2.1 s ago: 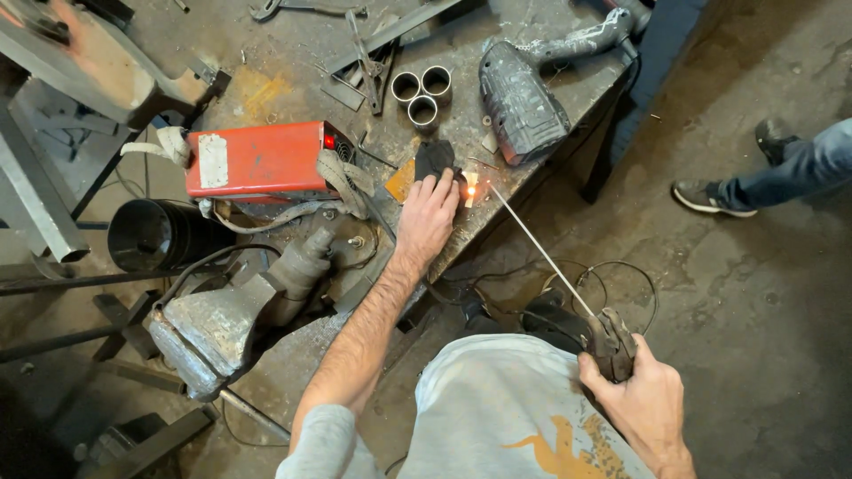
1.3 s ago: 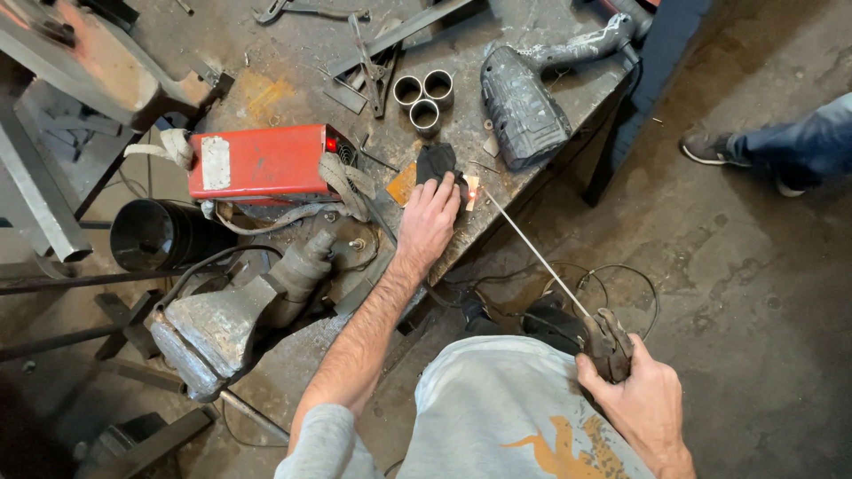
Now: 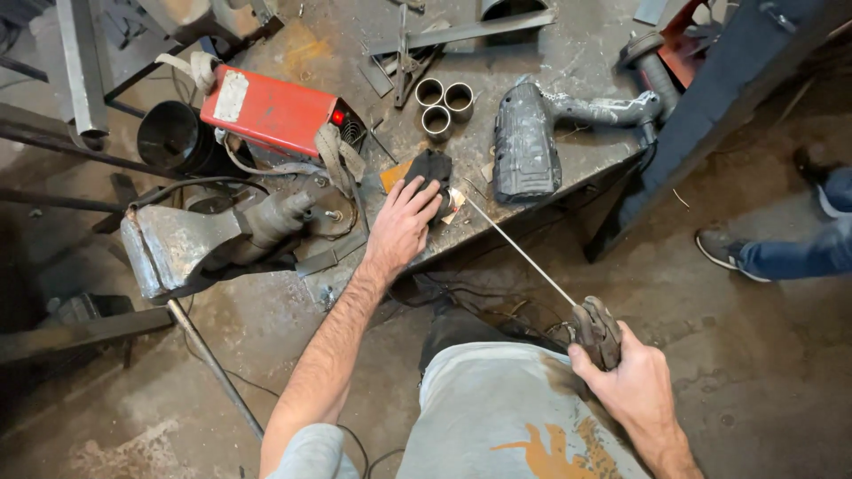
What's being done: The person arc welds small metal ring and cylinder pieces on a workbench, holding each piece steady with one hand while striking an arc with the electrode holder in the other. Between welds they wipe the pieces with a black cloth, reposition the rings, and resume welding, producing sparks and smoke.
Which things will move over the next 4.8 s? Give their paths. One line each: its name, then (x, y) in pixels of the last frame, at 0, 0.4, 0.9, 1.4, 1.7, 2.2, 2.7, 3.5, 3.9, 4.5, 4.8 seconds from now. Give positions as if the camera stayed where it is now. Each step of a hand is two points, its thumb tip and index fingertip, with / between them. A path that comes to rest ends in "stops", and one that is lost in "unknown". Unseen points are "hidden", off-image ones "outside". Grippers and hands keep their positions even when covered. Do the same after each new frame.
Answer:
electrode holder with welding rod: (596, 334) (608, 315) (621, 322) (627, 324) (624, 324) (611, 327) (606, 326) (605, 325) (604, 325) stops
left hand: (423, 225)/(439, 196) (438, 226)/(435, 200) (435, 217)/(431, 201) (432, 214)/(429, 199) (434, 214)/(429, 198) (438, 212)/(432, 205) (439, 213)/(433, 207) (439, 213)/(432, 207) (440, 213)/(433, 205) (429, 209)/(441, 202) (426, 205)/(441, 193)
right hand: (576, 349)/(599, 330) (587, 330)/(605, 306) (601, 338)/(618, 311) (605, 341)/(623, 310) (604, 341)/(622, 311) (592, 343)/(610, 316) (587, 341)/(606, 316) (586, 341)/(603, 312) stops

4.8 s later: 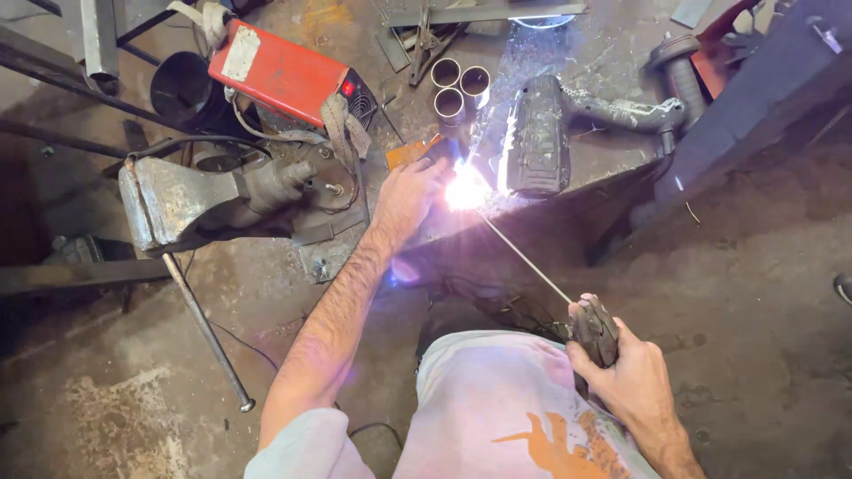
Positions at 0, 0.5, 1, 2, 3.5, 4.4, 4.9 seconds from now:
electrode holder with welding rod: (594, 331) (592, 331) (590, 331) (612, 334) (639, 345) (645, 349) (645, 350)
left hand: (435, 191)/(451, 180) (438, 190)/(450, 178) (437, 193)/(449, 179) (444, 198)/(440, 188) (447, 179)/(449, 168) (435, 205)/(456, 166) (437, 205)/(461, 165)
right hand: (572, 346)/(595, 319) (569, 345)/(590, 319) (570, 346)/(590, 316) (587, 346)/(609, 318) (612, 358)/(635, 321) (619, 360)/(641, 326) (618, 362)/(643, 328)

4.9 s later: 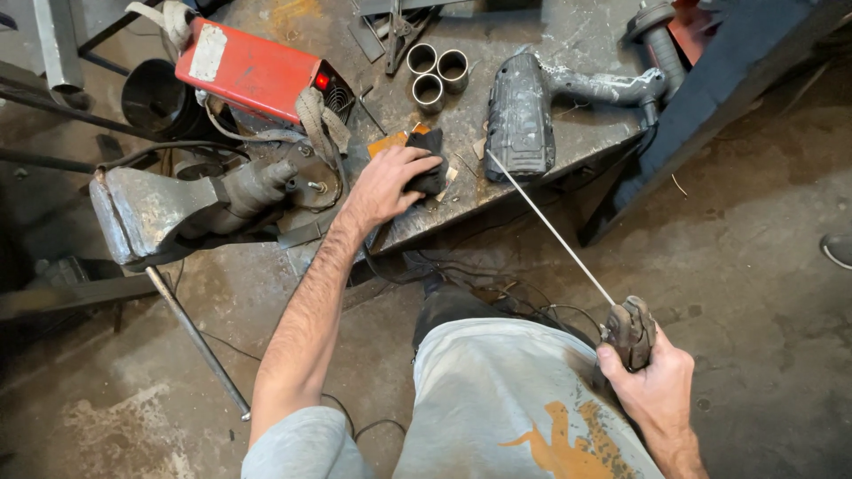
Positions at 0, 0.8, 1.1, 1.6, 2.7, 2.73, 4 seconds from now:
electrode holder with welding rod: (630, 334) (630, 335) (632, 336) (635, 339) (624, 339) (623, 340) (605, 344)
black cloth: (426, 160) (432, 158) (440, 160) (435, 163) (432, 159) (431, 159) (221, 146)
left hand: (416, 200)/(436, 159) (419, 198)/(441, 157) (423, 198)/(448, 159) (422, 199)/(439, 160) (423, 201)/(441, 154) (424, 201)/(440, 153) (224, 167)/(199, 137)
right hand: (604, 348)/(627, 312) (605, 349)/(625, 315) (606, 348)/(629, 311) (606, 351)/(630, 310) (599, 354)/(621, 316) (598, 354)/(621, 317) (576, 347)/(600, 339)

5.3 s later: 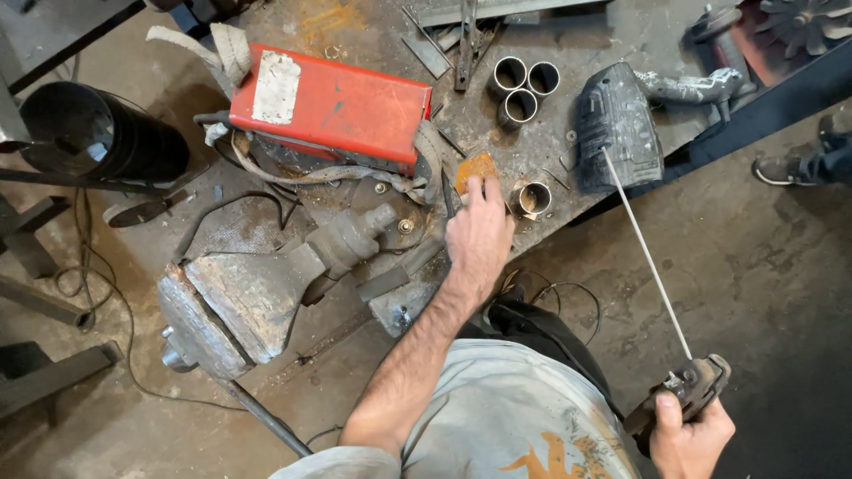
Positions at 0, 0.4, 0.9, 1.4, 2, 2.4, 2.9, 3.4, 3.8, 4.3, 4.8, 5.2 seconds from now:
electrode holder with welding rod: (694, 387) (702, 392) (689, 395) (679, 398) (657, 401) (660, 402) (657, 396) (654, 391) (656, 390) (652, 388) (650, 387) (675, 392)
black cloth: (469, 202) (457, 221) (523, 213) (533, 202) (526, 198) (525, 196) (525, 198) (525, 198) (513, 191) (516, 192) (511, 188) (527, 194)
left hand: (506, 217)/(487, 179) (478, 222)/(447, 183) (523, 234)/(528, 168) (511, 232)/(553, 200) (507, 234)/(547, 206) (502, 240)/(547, 207) (502, 242)/(548, 207) (501, 242)/(546, 207) (504, 237)/(536, 215) (523, 231)/(539, 215) (511, 230)/(522, 222) (509, 233)/(550, 207)
right hand: (666, 393)/(673, 386) (673, 396)/(681, 388) (663, 398)/(669, 394) (655, 404)/(669, 387) (637, 406)/(656, 385) (640, 409)/(658, 390) (639, 406)/(653, 389) (637, 402)/(651, 387) (641, 401)/(650, 379) (637, 400)/(645, 380) (633, 397)/(644, 379) (650, 394)/(664, 376)

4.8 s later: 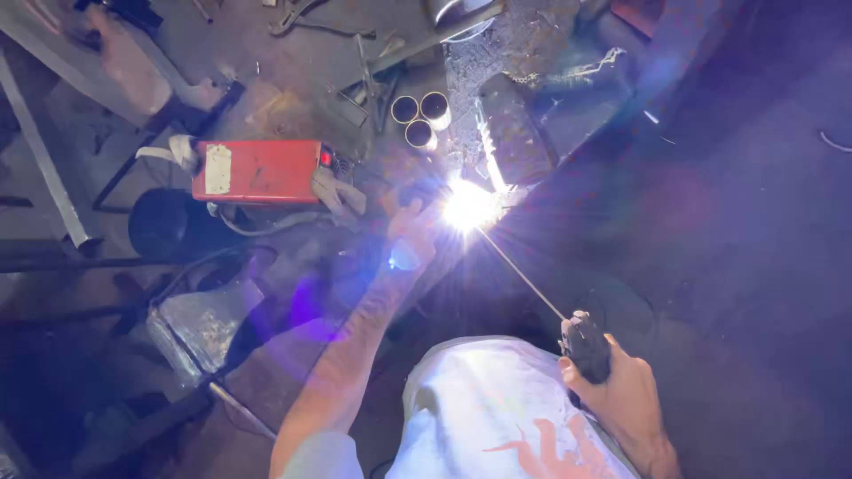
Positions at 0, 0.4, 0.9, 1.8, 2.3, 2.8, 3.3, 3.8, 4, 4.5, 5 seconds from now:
electrode holder with welding rod: (586, 349) (611, 348) (595, 349) (592, 348) (594, 348) (594, 348) (603, 353) (604, 358) (611, 363) (599, 376) (588, 373)
left hand: (432, 231)/(442, 222) (423, 235)/(447, 203) (422, 244)/(447, 203) (422, 248)/(446, 205) (422, 249)/(446, 205) (420, 247)/(446, 205) (418, 246)/(444, 206) stops
right hand: (563, 361)/(585, 342) (580, 355)/(603, 335) (572, 360)/(593, 337) (571, 363)/(591, 342) (574, 361)/(591, 339) (574, 360)/(590, 340) (582, 365)/(600, 345) (583, 371)/(600, 346) (590, 378)/(607, 346) (575, 391)/(598, 370) (565, 390)/(594, 373)

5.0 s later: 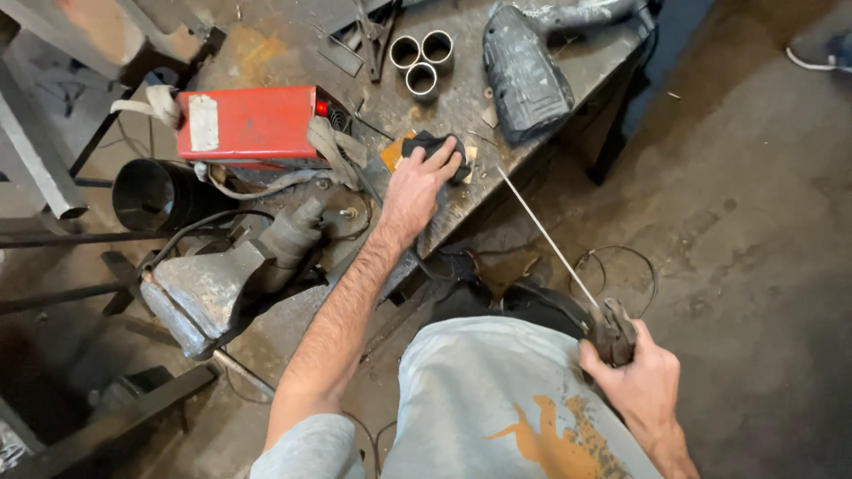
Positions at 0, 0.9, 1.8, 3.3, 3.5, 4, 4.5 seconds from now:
electrode holder with welding rod: (611, 334) (683, 179) (674, 85) (636, 62) (633, 62) (631, 57) (628, 55)
black cloth: (434, 153) (447, 163) (443, 160) (445, 162) (444, 163) (443, 168) (436, 169)
left hand: (431, 200)/(461, 161) (475, 189)/(469, 173) (468, 184)/(467, 168) (474, 184)/(454, 156) (475, 184)/(455, 156) (473, 191)/(454, 160) (469, 193)/(453, 161)
right hand: (587, 351)/(617, 334) (674, 202)/(672, 174) (677, 105)/(674, 95) (643, 83)/(644, 69) (641, 84)/(645, 68) (637, 79)/(646, 64) (632, 77)/(644, 67)

